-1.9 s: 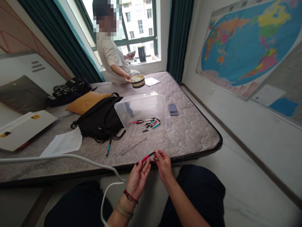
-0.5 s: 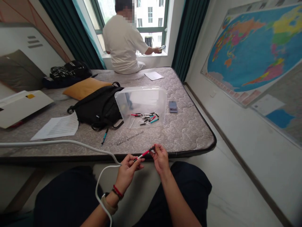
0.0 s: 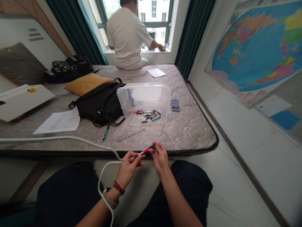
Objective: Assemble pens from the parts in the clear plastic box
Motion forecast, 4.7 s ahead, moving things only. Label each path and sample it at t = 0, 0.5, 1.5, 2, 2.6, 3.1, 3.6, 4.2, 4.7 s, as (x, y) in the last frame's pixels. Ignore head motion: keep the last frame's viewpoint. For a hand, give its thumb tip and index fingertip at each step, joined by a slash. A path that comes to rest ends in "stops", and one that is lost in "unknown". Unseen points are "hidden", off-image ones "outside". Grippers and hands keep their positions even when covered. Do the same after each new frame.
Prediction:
red pen with black grip: (146, 151) (144, 151) (136, 141) (121, 134) (113, 136) (116, 134) (112, 140) (115, 131) (112, 133)
small black pen end piece: hidden hidden hidden hidden hidden hidden (142, 112) (116, 127) (112, 131)
left hand: (142, 156)/(138, 157) (140, 155)/(136, 156) (130, 147)/(128, 146) (123, 134)/(126, 134) (114, 134)/(119, 134) (116, 133)/(121, 134) (113, 129)/(119, 130) (115, 131)/(119, 131) (112, 134)/(118, 133)
right hand: (157, 144)/(156, 144) (155, 144)/(154, 143) (135, 157)/(133, 159) (144, 139)/(146, 143) (147, 113)/(148, 112) (143, 112)/(144, 114) (144, 114)/(144, 114) (115, 125)/(117, 127) (112, 131)/(113, 133)

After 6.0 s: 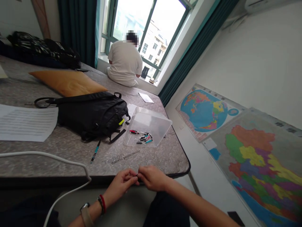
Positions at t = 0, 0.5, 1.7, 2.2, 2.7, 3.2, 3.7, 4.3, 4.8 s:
red pen with black grip: (137, 176) (142, 180) (105, 163) (132, 169) (137, 179) (138, 180) (136, 179) stops
left hand: (139, 176)/(138, 178) (144, 182)/(141, 182) (102, 148)/(102, 158) (131, 171)/(131, 177) (136, 181)/(138, 187) (137, 183)/(139, 185) (135, 181)/(138, 181) (135, 182)/(138, 183) (136, 182)/(138, 185)
right hand: (139, 176)/(140, 178) (145, 179)/(145, 183) (135, 185)/(135, 194) (135, 165)/(135, 171) (140, 178)/(140, 182) (141, 177)/(139, 185) (139, 174)/(138, 182) stops

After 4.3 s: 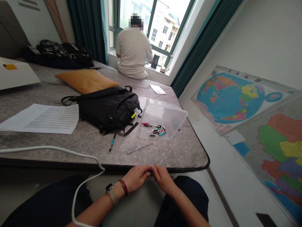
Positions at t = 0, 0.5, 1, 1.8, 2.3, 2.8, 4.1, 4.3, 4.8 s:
red pen with black grip: (150, 171) (149, 171) (139, 168) (122, 136) (127, 135) (129, 138) (134, 148) stops
small pen tip cone: hidden hidden hidden (150, 126) (143, 132) (140, 137) hidden hidden hidden
left hand: (150, 174)/(152, 175) (150, 174)/(152, 177) (146, 162)/(146, 160) (117, 133)/(114, 133) (121, 135)/(118, 135) (122, 137)/(119, 138) (132, 143)/(127, 144) stops
right hand: (153, 167)/(154, 175) (152, 168)/(153, 175) (151, 148)/(152, 150) (152, 132)/(151, 133) (144, 132)/(145, 131) (141, 138)/(141, 137) (143, 150)/(143, 152) stops

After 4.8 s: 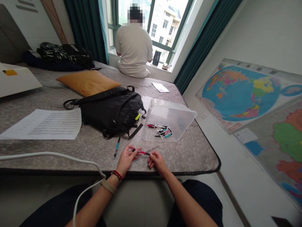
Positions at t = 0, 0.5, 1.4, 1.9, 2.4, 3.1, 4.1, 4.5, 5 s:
red pen with black grip: (142, 152) (141, 153) (147, 153) (148, 157) (152, 182) (133, 167) (123, 147) (130, 147) (142, 147)
left hand: (139, 150)/(134, 150) (139, 149)/(133, 150) (143, 154)/(141, 154) (143, 161)/(146, 162) (139, 188)/(143, 179) (125, 177)/(120, 168) (121, 148)/(117, 141) (124, 151)/(124, 143) (159, 142)/(161, 141)
right hand: (151, 153)/(150, 157) (151, 153)/(150, 158) (155, 151)/(156, 157) (155, 151)/(159, 160) (153, 166)/(155, 177) (154, 178)/(149, 189) (142, 205)/(139, 205) (142, 209)/(138, 208) (144, 202)/(139, 203)

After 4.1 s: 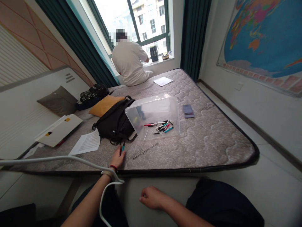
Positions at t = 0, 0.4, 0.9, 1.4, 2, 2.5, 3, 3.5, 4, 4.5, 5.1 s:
red pen barrel: (147, 125) (147, 125) (147, 125) (152, 125) (155, 124) (155, 150) (161, 143) (162, 142) stops
left hand: (124, 151)/(122, 145) (126, 153)/(127, 146) (151, 140)/(154, 138) (151, 129)/(153, 127) (154, 126)/(154, 126) (155, 149)/(154, 150) (153, 132)/(153, 130) (153, 132)/(154, 131) (156, 129)/(157, 129) (160, 136)/(160, 135) (158, 137)/(158, 136)
right hand: (141, 199)/(141, 199) (140, 202)/(140, 201) (139, 196)/(137, 197) (155, 155)/(154, 160) (164, 139)/(163, 141) (158, 152)/(158, 152) (162, 147)/(161, 145) stops

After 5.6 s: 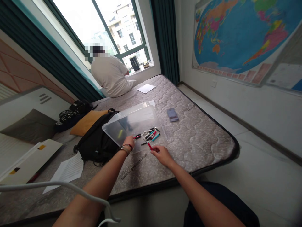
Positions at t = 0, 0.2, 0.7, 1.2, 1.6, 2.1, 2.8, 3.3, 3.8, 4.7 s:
thin white pen refill: hidden hidden hidden (135, 149) (136, 148) (137, 143) (146, 143) (145, 146) (144, 148) hidden
left hand: (134, 141)/(135, 141) (135, 140)/(135, 141) (134, 142)/(136, 142) (135, 140)/(137, 139) (136, 144)/(137, 142) (139, 142)/(139, 141) (147, 143)/(145, 142) (146, 146)/(146, 145) (145, 149)/(146, 148) (136, 150)/(137, 146)

